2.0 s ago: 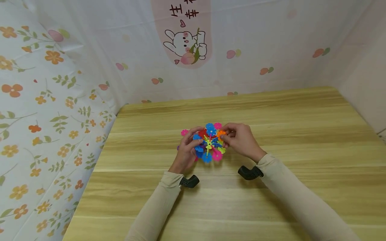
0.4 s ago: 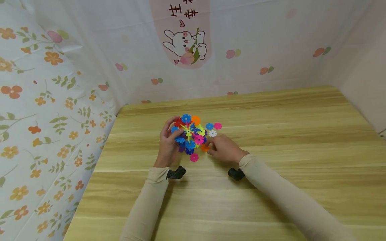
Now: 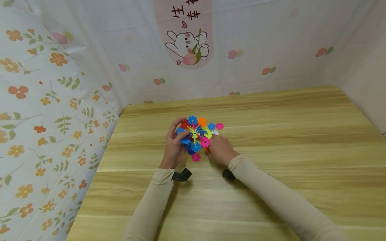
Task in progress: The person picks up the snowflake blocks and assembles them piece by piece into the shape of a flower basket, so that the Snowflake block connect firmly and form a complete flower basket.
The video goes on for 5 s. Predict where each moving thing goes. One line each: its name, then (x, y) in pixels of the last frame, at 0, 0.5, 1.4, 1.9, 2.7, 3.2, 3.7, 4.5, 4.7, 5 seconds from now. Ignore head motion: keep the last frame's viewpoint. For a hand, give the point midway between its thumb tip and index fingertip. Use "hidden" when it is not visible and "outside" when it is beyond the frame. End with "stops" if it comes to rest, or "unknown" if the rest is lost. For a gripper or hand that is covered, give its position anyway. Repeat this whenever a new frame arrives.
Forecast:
multicolored snowflake block basket: (194, 135) (197, 135) (201, 137) (207, 138) (214, 138) (213, 143) (203, 139) (192, 127) (193, 128) (197, 129)
orange snowflake block: (202, 122) (203, 122) (208, 125) (214, 125) (220, 125) (214, 131) (203, 126) (188, 114) (189, 115) (191, 117)
orange snowflake block: (207, 151) (220, 155) (217, 132) (220, 132) (226, 131) (219, 134) (208, 126) (193, 113) (194, 114) (196, 115)
pink snowflake block: (196, 157) (196, 157) (196, 157) (196, 157) (196, 157) (196, 157) (196, 157) (202, 162) (204, 163) (206, 163)
left hand: (189, 124) (190, 127) (195, 129) (201, 130) (207, 128) (211, 135) (200, 133) (187, 122) (188, 123) (192, 126)
right hand: (210, 150) (221, 158) (220, 130) (222, 131) (228, 129) (220, 128) (219, 126) (200, 163) (203, 162) (207, 164)

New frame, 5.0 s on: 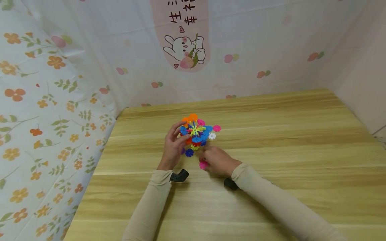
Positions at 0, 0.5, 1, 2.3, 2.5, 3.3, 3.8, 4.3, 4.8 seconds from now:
multicolored snowflake block basket: (195, 131) (196, 131) (202, 137) (208, 142) (208, 142) (207, 140) (198, 141) (196, 143) (201, 142)
orange snowflake block: (188, 119) (188, 121) (194, 126) (202, 129) (203, 129) (200, 130) hidden hidden hidden
orange snowflake block: (194, 117) (194, 118) (202, 123) (209, 127) (210, 128) (207, 127) hidden hidden hidden
pink snowflake block: (204, 165) (213, 162) (219, 128) (218, 130) (218, 130) (216, 129) (203, 129) (202, 132) (205, 130)
pink snowflake block: (217, 129) (217, 129) (217, 129) (217, 129) (217, 129) (217, 129) (217, 129) (217, 129) (227, 137)
left hand: (189, 128) (188, 128) (194, 135) (199, 137) (200, 138) (201, 134) (196, 137) (194, 139) (198, 139)
right hand: (205, 166) (216, 160) (225, 129) (220, 132) (221, 134) (217, 130) (221, 127) (220, 130) (228, 138)

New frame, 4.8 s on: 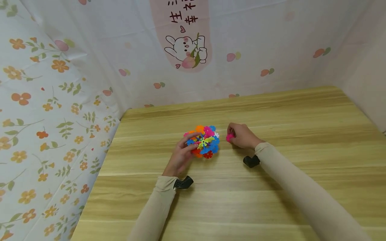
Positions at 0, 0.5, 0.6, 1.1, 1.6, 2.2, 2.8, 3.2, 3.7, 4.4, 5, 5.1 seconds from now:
multicolored snowflake block basket: (203, 142) (208, 143) (207, 142) (211, 139) (212, 139) (213, 138) (221, 139) (238, 136) (249, 132) stops
pink snowflake block: (207, 130) (213, 131) (212, 131) (216, 128) (217, 127) (219, 128) (227, 129) (243, 125) (255, 122) stops
pink snowflake block: (230, 137) (221, 135) (221, 135) (224, 133) (225, 134) (225, 133) (233, 135) (249, 131) (260, 128) stops
left hand: (200, 139) (204, 138) (205, 138) (209, 137) (210, 137) (211, 136) (214, 133) (233, 137) (243, 129) (191, 144) (188, 153) (187, 152)
right hand: (231, 137) (225, 134) (224, 134) (227, 133) (228, 135) (227, 134) (225, 137) (243, 134) (255, 129) (250, 122) (215, 137) (216, 138)

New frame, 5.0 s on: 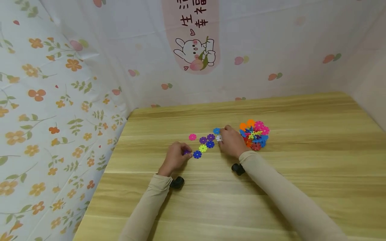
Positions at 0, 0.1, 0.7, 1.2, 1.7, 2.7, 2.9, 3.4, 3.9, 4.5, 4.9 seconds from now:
purple snowflake block: (187, 152) (187, 151) (184, 151) (185, 149) (216, 149) (221, 151) (221, 151) (200, 139) (199, 141) (206, 143) (213, 143)
white snowflake block: (219, 138) (219, 138) (224, 149) (229, 156) (228, 146) (226, 146) (226, 147) (206, 140) (206, 141) (213, 144) (218, 144)
dark blue snowflake block: (197, 155) (197, 155) (197, 155) (197, 155) (197, 155) (197, 155) (197, 155) (197, 155) (206, 162) (227, 147) (227, 143)
left hand: (193, 154) (193, 153) (189, 152) (192, 152) (220, 146) (226, 148) (224, 148) (204, 140) (203, 144) (210, 144) (215, 144)
right hand: (221, 139) (221, 141) (226, 149) (231, 156) (230, 148) (229, 147) (227, 148) (210, 153) (209, 165) (228, 151) (230, 147)

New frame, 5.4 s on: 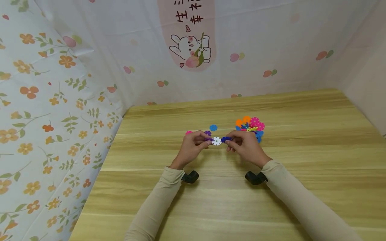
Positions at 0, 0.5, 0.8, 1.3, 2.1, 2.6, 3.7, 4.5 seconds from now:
purple snowflake block: (210, 140) (212, 140) (212, 141) (211, 141) (191, 142) (190, 142) (199, 145) (200, 144)
white snowflake block: (217, 141) (218, 142) (218, 143) (217, 143) (199, 141) (198, 142) (207, 146) (208, 144)
dark blue snowflake block: (226, 139) (227, 140) (227, 141) (224, 142) (206, 140) (205, 140) (214, 143) (214, 142)
dark blue snowflake block: hidden hidden hidden hidden hidden (208, 144) (222, 149) (223, 146)
right hand: (227, 142) (229, 143) (228, 144) (226, 144) (213, 145) (212, 148) (224, 151) (224, 143)

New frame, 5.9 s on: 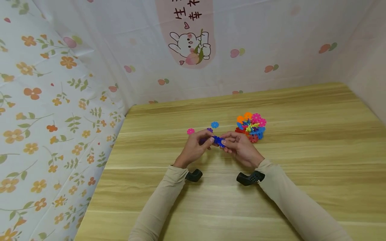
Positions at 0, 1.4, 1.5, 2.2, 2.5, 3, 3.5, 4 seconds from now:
dark blue snowflake block: (217, 140) (204, 135) (204, 135) (203, 134) (203, 135) (204, 135) (206, 136) (208, 139)
dark blue snowflake block: (221, 143) (210, 138) (210, 137) (210, 136) (210, 137) (210, 137) (212, 138) (214, 141)
yellow snowflake block: hidden (201, 143) (201, 143) (201, 143) (200, 143) (206, 143) (215, 143) (223, 141)
left hand: (217, 140) (204, 135) (204, 135) (204, 134) (203, 135) (204, 135) (207, 136) (210, 138)
right hand: (223, 140) (211, 137) (210, 138) (202, 141) (203, 141) (206, 142) (218, 143) (225, 142)

